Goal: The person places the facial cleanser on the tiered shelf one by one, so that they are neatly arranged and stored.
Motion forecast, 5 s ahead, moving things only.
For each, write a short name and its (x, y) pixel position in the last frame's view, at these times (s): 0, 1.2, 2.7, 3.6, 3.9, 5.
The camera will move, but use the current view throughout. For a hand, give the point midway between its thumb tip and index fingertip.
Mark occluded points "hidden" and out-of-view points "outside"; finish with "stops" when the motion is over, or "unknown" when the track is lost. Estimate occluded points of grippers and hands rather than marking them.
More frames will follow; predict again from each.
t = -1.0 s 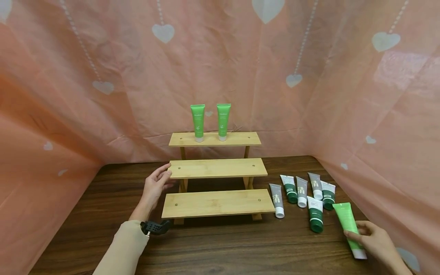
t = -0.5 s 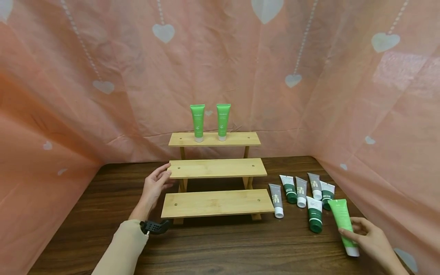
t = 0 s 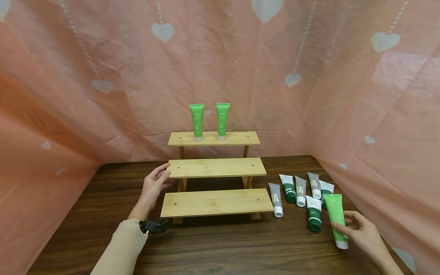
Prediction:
light green cleanser tube: (337, 220) (315, 199) (287, 178) (272, 158) (267, 150) (249, 131)
right hand: (340, 218) (318, 198) (292, 178) (277, 157) (271, 148) (254, 130)

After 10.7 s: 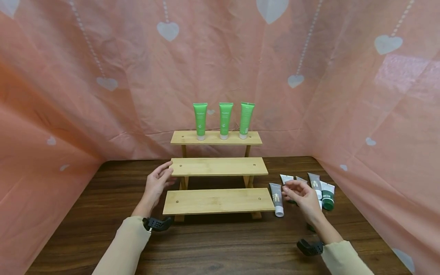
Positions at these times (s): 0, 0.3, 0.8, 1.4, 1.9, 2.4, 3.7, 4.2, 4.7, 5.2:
gray tube with white cap: (277, 199) (277, 199) (277, 199) (276, 200) (274, 201) (276, 203) (279, 196) (287, 180) (293, 174) (281, 172)
right hand: (289, 186) (287, 191) (286, 198) (283, 202) (282, 204) (283, 209) (290, 201) (294, 188) (296, 184) (283, 181)

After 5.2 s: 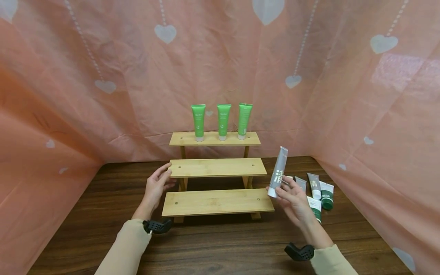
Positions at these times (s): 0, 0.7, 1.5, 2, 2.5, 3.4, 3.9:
gray tube with white cap: (278, 172) (255, 170) (230, 161) (217, 153) (203, 149) (192, 150) (190, 150)
right hand: (282, 181) (258, 177) (233, 167) (221, 158) (206, 153) (196, 150) (194, 151)

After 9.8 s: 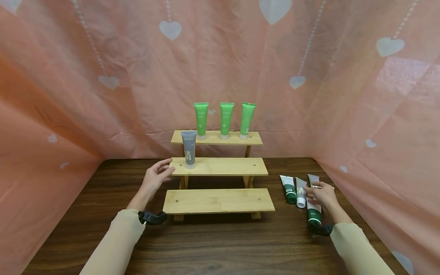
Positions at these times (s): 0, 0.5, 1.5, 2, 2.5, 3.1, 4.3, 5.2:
gray tube with white cap: (301, 192) (301, 193) (296, 190) (295, 190) (297, 188) (299, 186) (302, 178) (291, 168)
right hand: (312, 186) (309, 191) (299, 188) (299, 188) (300, 186) (302, 186) (302, 177) (289, 164)

